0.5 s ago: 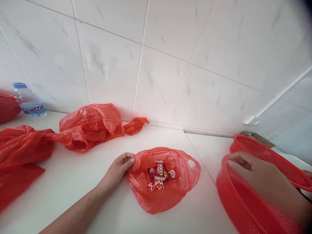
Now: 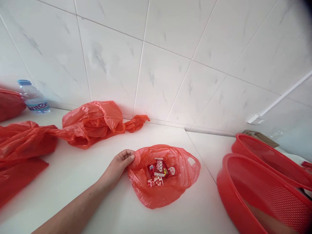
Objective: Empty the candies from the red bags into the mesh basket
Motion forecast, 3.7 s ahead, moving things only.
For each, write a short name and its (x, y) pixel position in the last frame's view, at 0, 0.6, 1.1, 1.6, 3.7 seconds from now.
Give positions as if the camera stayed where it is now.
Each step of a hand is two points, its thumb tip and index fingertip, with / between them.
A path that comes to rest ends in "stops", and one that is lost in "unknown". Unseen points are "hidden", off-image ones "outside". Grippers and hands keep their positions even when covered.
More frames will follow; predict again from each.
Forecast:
red plastic bag: (162, 176) (161, 176) (161, 176) (164, 175) (155, 162)
red wrapped candy: hidden (245, 162) (162, 172) (162, 172) hidden
left hand: (136, 155)/(137, 157) (137, 156)/(138, 157) (136, 155)/(137, 157) (132, 150)/(132, 151) (155, 158)/(155, 155)

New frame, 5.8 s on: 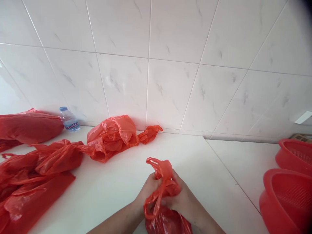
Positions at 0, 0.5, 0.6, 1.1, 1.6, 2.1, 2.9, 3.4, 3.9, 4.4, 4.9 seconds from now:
red plastic bag: (165, 203) (170, 208) (168, 207) (170, 209) (172, 217) (173, 214) (178, 208) (180, 210) (188, 202) (123, 203) hidden
left hand: (171, 186)/(167, 187) (177, 188)/(177, 189) (168, 174)/(174, 196) (162, 170)/(169, 170) (171, 179)/(179, 181) (173, 187)/(184, 190) (172, 193)/(183, 191) unknown
right hand: (159, 203)/(158, 172) (170, 177)/(168, 185) (167, 179)/(166, 184) (182, 175)/(178, 184) (174, 183)/(173, 177) (176, 184)/(171, 175) (185, 174)/(177, 168) (184, 172)/(179, 174) (188, 168)/(186, 163) (182, 173)/(181, 171) (181, 173)/(181, 172)

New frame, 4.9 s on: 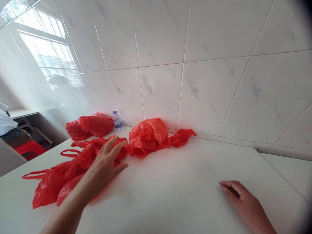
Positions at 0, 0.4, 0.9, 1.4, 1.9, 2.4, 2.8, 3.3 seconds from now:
red plastic bag: (182, 137) (182, 137) (212, 159) (231, 173) (236, 167) (222, 167) (220, 170) (221, 167)
left hand: (124, 161)/(127, 142) (189, 164)/(193, 150) (196, 163)/(198, 164) (200, 160)/(195, 160) (210, 180)/(216, 170) (192, 156)/(189, 152) (194, 159)/(188, 149) (184, 152)/(189, 152)
right hand: (224, 187)/(222, 186) (223, 186)/(220, 186) (222, 183)/(225, 172) (249, 181)/(255, 188) (241, 179)/(235, 174) (254, 180)/(246, 180) (251, 182)/(238, 185) (253, 180)/(244, 179)

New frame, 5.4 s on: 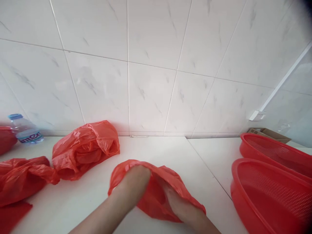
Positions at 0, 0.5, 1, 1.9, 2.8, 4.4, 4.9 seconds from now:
red plastic bag: hidden (157, 202) (156, 210) (152, 199) (157, 206) (161, 189) (164, 194)
handful of red candy packets: hidden hidden hidden hidden (248, 187) (248, 187) (242, 172)

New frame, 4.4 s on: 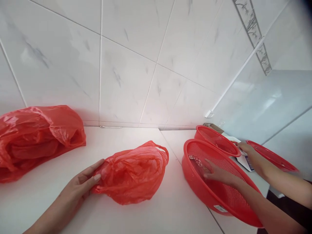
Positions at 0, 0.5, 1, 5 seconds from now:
red plastic bag: (133, 174) (135, 178) (138, 179) (135, 182)
handful of red candy packets: (197, 162) (196, 151) (194, 143) (141, 177)

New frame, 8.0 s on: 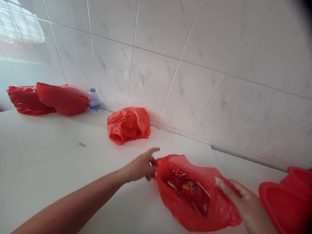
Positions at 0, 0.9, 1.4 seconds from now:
red plastic bag: (195, 193) (177, 162) (178, 164)
left hand: (159, 168)/(160, 148) (152, 164)/(145, 136) (168, 147)/(169, 147)
right hand: (221, 183)/(220, 185) (199, 181)/(193, 167) (194, 157)/(186, 157)

